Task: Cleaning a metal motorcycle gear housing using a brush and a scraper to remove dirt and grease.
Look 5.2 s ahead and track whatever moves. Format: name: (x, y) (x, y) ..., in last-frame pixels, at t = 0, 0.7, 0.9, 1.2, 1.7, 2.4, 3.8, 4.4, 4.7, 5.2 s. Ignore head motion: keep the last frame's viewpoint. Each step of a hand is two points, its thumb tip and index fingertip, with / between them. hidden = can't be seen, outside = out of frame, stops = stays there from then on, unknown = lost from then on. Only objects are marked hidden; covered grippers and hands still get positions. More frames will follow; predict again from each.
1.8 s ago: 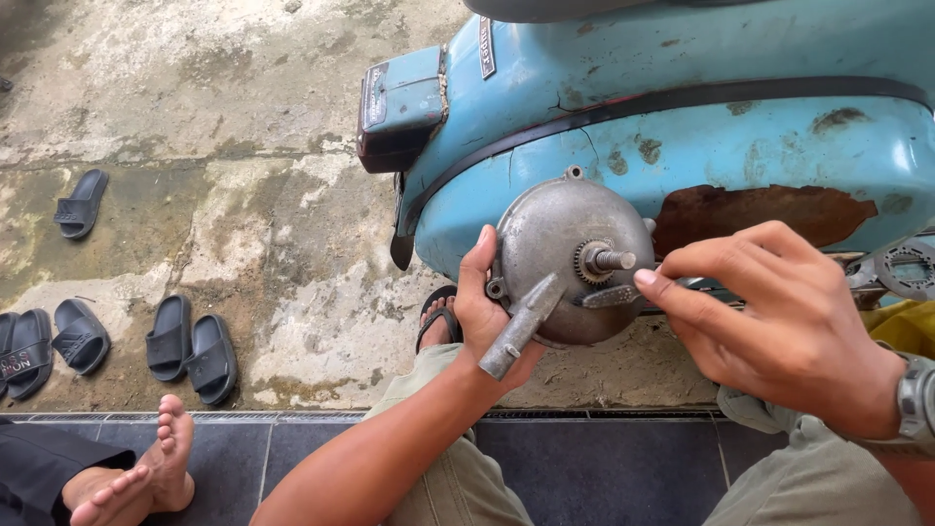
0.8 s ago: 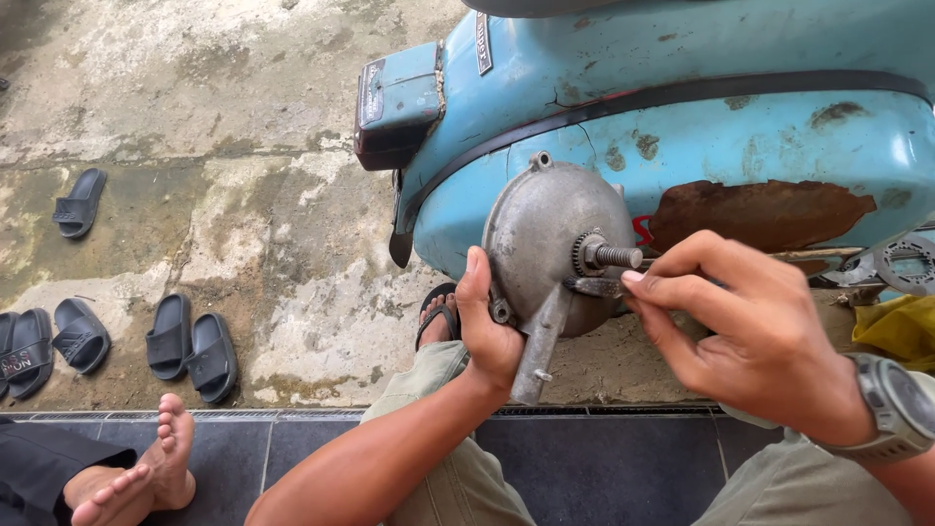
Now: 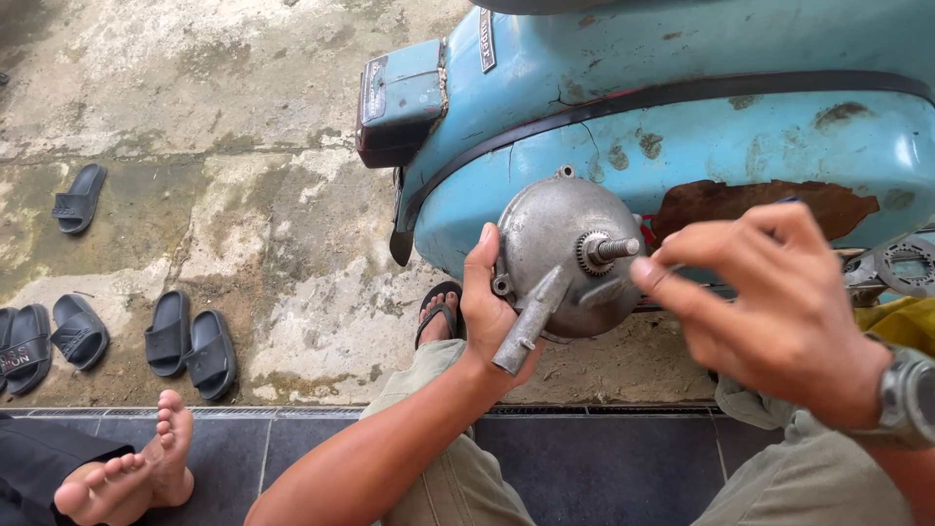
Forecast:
round gray metal gear housing: (567, 260) (576, 272) (578, 274) (578, 277) (579, 279) (585, 273) (584, 263) (594, 264) (593, 264) (579, 265)
blue-handled toothbrush: (687, 251) (693, 265) (692, 271) (697, 272) (715, 257) (688, 283) (717, 261) (735, 272) (729, 287) (731, 271)
left hand: (485, 229)/(553, 219) (508, 227)/(576, 229) (512, 228)/(581, 238) (514, 228)/(583, 235) (505, 227)/(583, 233) (513, 239)/(582, 237) (491, 216)/(596, 215) (505, 219)/(597, 219) (501, 216)/(595, 209) (484, 216)/(580, 206)
right hand: (685, 277)/(644, 267) (634, 312)/(612, 306) (630, 329)/(608, 315) (633, 332)/(610, 319) (678, 313)/(638, 292) (662, 336)/(624, 309) (702, 308)/(653, 270) (719, 326)/(672, 275) (709, 350)/(656, 298) (691, 316)/(649, 277)

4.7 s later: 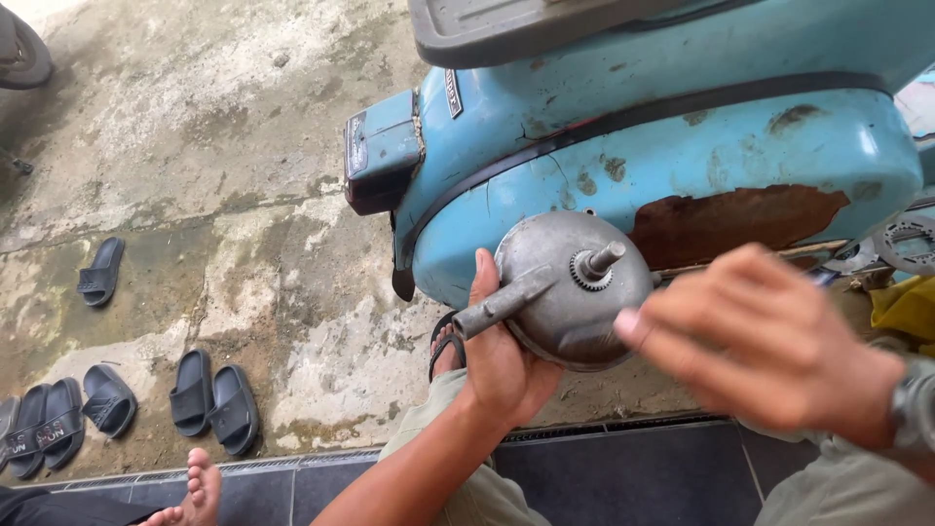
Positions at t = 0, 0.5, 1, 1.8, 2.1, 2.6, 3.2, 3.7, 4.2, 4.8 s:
round gray metal gear housing: (571, 289) (558, 291) (551, 303) (540, 293) stops
blue-handled toothbrush: (690, 304) (690, 288) (665, 312) (653, 322) (657, 325) (654, 322) (649, 322) (652, 301) (643, 325) (644, 324)
left hand: (476, 255)/(568, 235) (460, 257)/(553, 234) (458, 264)/(549, 249) (444, 278)/(527, 248) (451, 270)/(530, 241) (450, 264)/(542, 240) (454, 267)/(530, 241) (458, 264)/(537, 237) stops
right hand: (679, 368)/(625, 321) (661, 335)/(616, 301) (654, 372)/(600, 330) (649, 359)/(584, 347) (649, 362)/(595, 343) (657, 343)/(593, 330) (647, 346)/(595, 326) (649, 322)/(610, 301) (638, 356)/(596, 330) (640, 358)/(598, 329)

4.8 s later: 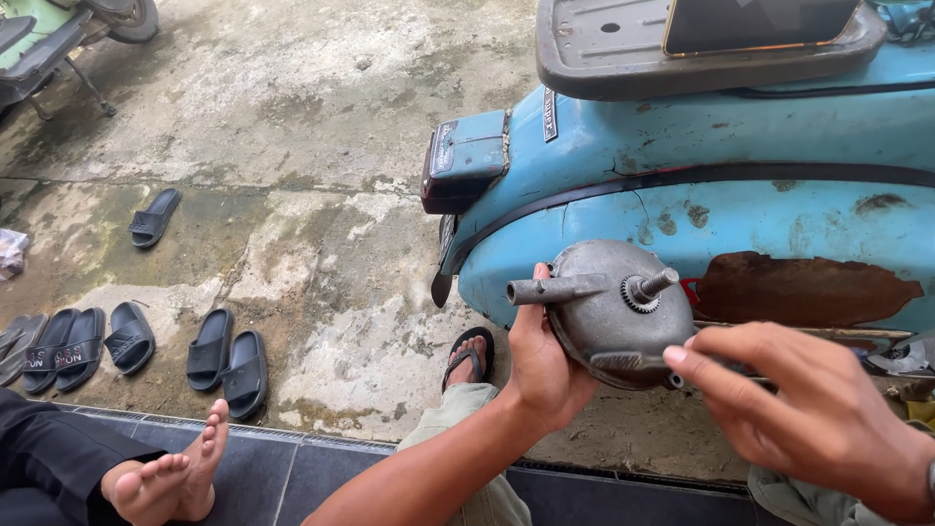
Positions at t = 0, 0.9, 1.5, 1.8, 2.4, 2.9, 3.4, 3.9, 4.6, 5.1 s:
blue-handled toothbrush: (722, 359) (725, 360) (727, 360) (727, 359) (723, 364) (731, 355) (740, 335) (731, 365) (748, 340) (743, 348)
right hand: (708, 392)/(676, 354) (713, 388)/(679, 353) (714, 386)/(680, 353) (712, 384)/(681, 349) (712, 394)/(679, 355) (719, 381)/(685, 347) (729, 360)/(698, 327) (715, 395)/(684, 357) (736, 361)/(706, 330) (731, 372)/(699, 337)

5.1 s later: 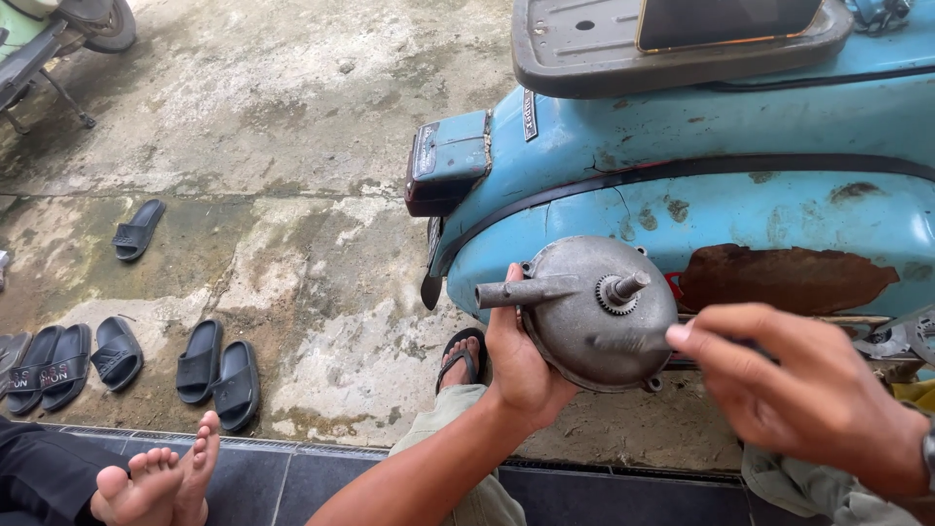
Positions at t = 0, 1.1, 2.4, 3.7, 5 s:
blue-handled toothbrush: (722, 340) (728, 331) (709, 357) (733, 315) (706, 361)
right hand: (712, 365)/(678, 332) (719, 354)/(691, 319) (690, 375)/(660, 347) (717, 331)/(688, 302) (673, 380)/(652, 350)

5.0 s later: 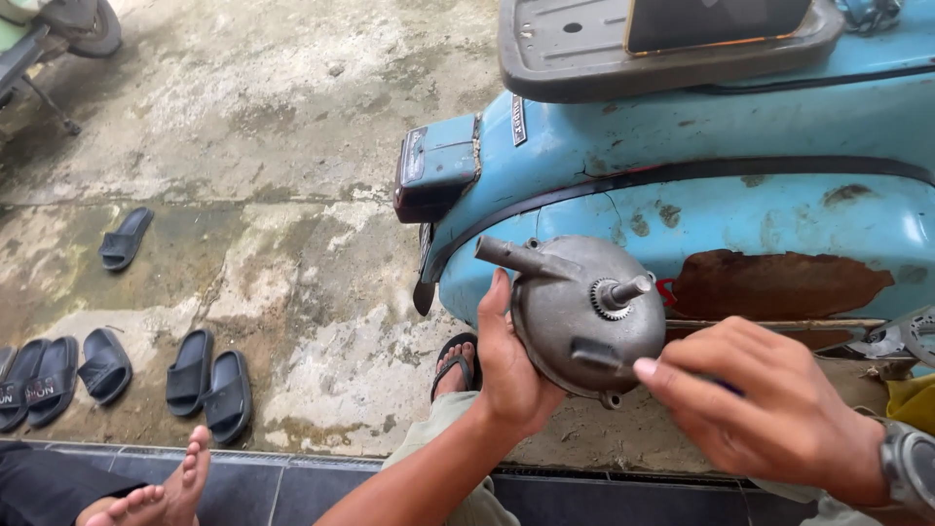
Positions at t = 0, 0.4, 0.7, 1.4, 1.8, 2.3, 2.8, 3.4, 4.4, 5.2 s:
round gray metal gear housing: (586, 314) (587, 308) (589, 306) (593, 308) (601, 306) (605, 316) (599, 318) (596, 321) (600, 327) (614, 349)
blue-handled toothbrush: (698, 376) (708, 349) (714, 333) (706, 357) (719, 356) (730, 323) (723, 327) (711, 333) (749, 337) (757, 336)
left hand: (494, 273)/(579, 257) (507, 281)/(557, 264) (518, 274)/(578, 252) (535, 272)/(593, 257) (554, 280)/(600, 268) (557, 275)/(607, 265) (555, 276)/(602, 261) (525, 276)/(613, 269) (543, 289)/(606, 280) (564, 293)/(636, 310)
right hand: (665, 395)/(643, 365) (687, 360)/(672, 329) (692, 351)/(680, 316) (685, 380)/(656, 351) (693, 381)/(660, 356) (716, 336)/(687, 324) (706, 338)/(681, 323) (700, 347)/(672, 333) (721, 353)/(689, 333) (729, 361)/(701, 339)

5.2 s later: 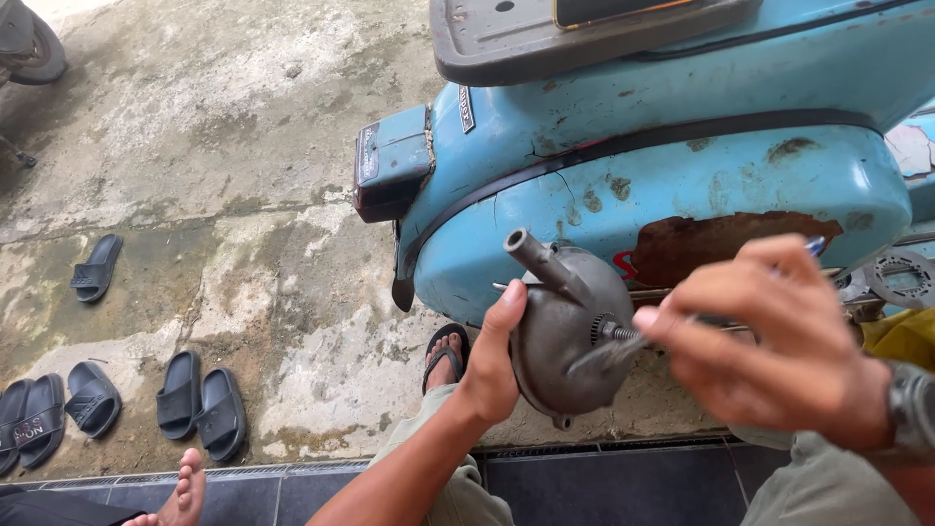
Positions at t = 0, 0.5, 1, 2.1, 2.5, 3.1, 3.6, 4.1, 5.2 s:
round gray metal gear housing: (571, 330) (583, 365) (591, 383) (586, 384) (584, 385) (585, 387) (586, 384) (583, 381) (598, 376)
blue-handled toothbrush: (695, 305) (701, 252) (689, 269) (702, 257) (690, 268) (691, 273) (697, 253) (703, 264) (685, 273)
left hand: (515, 281)/(591, 289) (533, 287)/(600, 316) (558, 313)/(606, 353) (554, 310)/(605, 351) (554, 311)/(606, 346) (556, 312)/(608, 348) (558, 312)/(606, 349) (549, 314)/(595, 336) (573, 306)/(617, 314)
right hand: (672, 333)/(643, 314) (684, 284)/(658, 265) (670, 285)/(653, 283) (684, 274)/(672, 269) (673, 291)/(660, 282) (680, 291)/(667, 287) (685, 280)/(666, 268) (696, 284)/(676, 279) (669, 289)/(648, 274)

